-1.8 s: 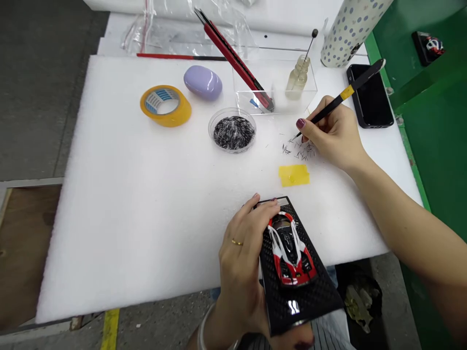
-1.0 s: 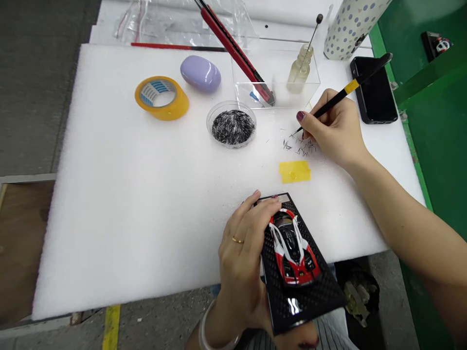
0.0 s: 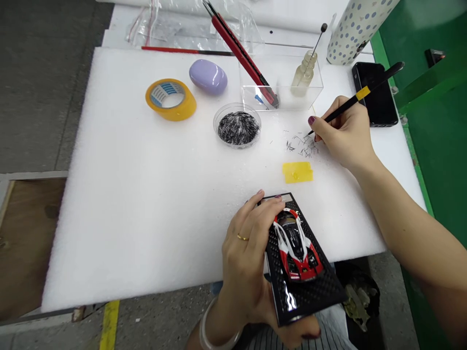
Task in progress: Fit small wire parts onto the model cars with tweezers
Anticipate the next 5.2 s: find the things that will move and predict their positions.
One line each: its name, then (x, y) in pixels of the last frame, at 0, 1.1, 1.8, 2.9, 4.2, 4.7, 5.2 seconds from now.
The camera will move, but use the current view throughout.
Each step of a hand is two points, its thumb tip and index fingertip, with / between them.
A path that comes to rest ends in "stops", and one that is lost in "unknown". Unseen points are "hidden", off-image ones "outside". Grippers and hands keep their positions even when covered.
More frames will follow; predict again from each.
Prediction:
black tweezers with yellow band: (355, 99) (357, 167) (388, 249) (381, 260) (411, 266) outside outside
red and white model car on black base: (298, 254) (300, 255) (303, 252) (303, 253) (304, 252) (331, 237) (325, 228)
left hand: (283, 234)/(287, 204) (332, 346)/(289, 211) (304, 281)/(287, 210) (301, 273)/(287, 212) (306, 273)/(290, 210) (354, 263)/(313, 217) (344, 266)/(327, 215)
right hand: (303, 119)/(324, 124) (300, 183)/(318, 178) (339, 235)/(352, 246) (324, 246)/(346, 260) (423, 274)/(389, 274) unknown

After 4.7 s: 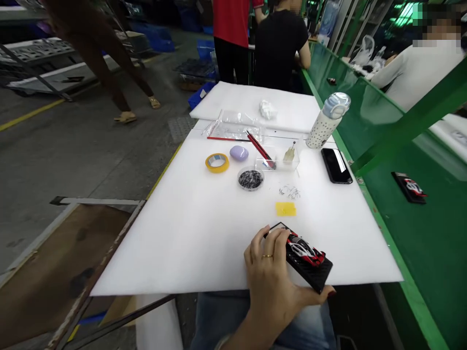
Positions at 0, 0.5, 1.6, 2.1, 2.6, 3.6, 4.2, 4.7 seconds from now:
black tweezers with yellow band: (375, 298) outside (453, 297) (443, 246) (438, 217) (308, 157) (322, 234) (317, 237)
red and white model car on black base: (304, 255) (303, 253) (399, 246) (457, 293) (457, 293) (457, 293) hidden hidden
red and white model car on black base: (409, 187) (409, 187) (409, 187) (409, 187) (444, 223) (267, 255) (267, 252) (267, 251)
glue needle with dark ball head: (293, 146) (293, 146) (293, 146) (293, 146) (293, 146) (293, 146) (287, 245) (286, 243)
left hand: (324, 282)/(288, 233) (325, 298)/(300, 236) (269, 255)/(266, 242) unknown

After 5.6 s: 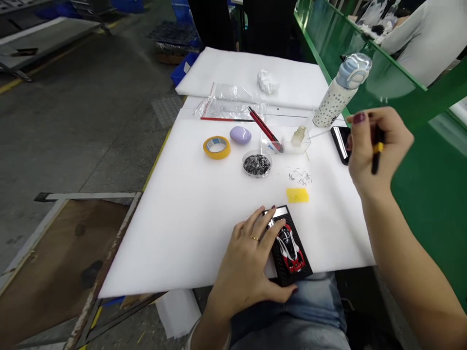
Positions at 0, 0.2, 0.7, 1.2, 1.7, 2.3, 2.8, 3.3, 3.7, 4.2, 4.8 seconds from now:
black tweezers with yellow band: (377, 151) (342, 129) (346, 168) (324, 150) (320, 151) (328, 158) (332, 187) (333, 187) (331, 216) (325, 220) (321, 222)
glue needle with dark ball head: (328, 129) (313, 122) (308, 122) stops
left hand: (291, 287)/(284, 222) (293, 292)/(284, 221) (291, 291)/(284, 219) (293, 293)/(283, 219) (297, 291)/(283, 219) (297, 293)/(283, 220) (297, 292)/(284, 220) (299, 295)/(283, 220) (310, 281)/(282, 213) (303, 272)/(282, 215) (293, 254)/(282, 216)
right hand: (357, 117)/(348, 133) (322, 104)/(322, 117) (321, 158)/(313, 155) (302, 157)/(310, 158) (298, 159)/(309, 158) (303, 159)/(312, 164) (303, 192)/(311, 194) (308, 192)/(314, 195) (318, 218)/(324, 220) (311, 223)/(317, 224) (307, 225)/(313, 226)

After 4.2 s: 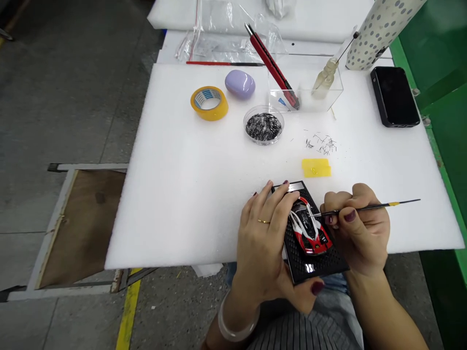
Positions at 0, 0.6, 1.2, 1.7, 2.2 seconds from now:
left hand: (326, 273)/(297, 194) (312, 245)/(297, 195) (328, 278)/(297, 194) (304, 231)/(297, 194) (336, 277)/(298, 195)

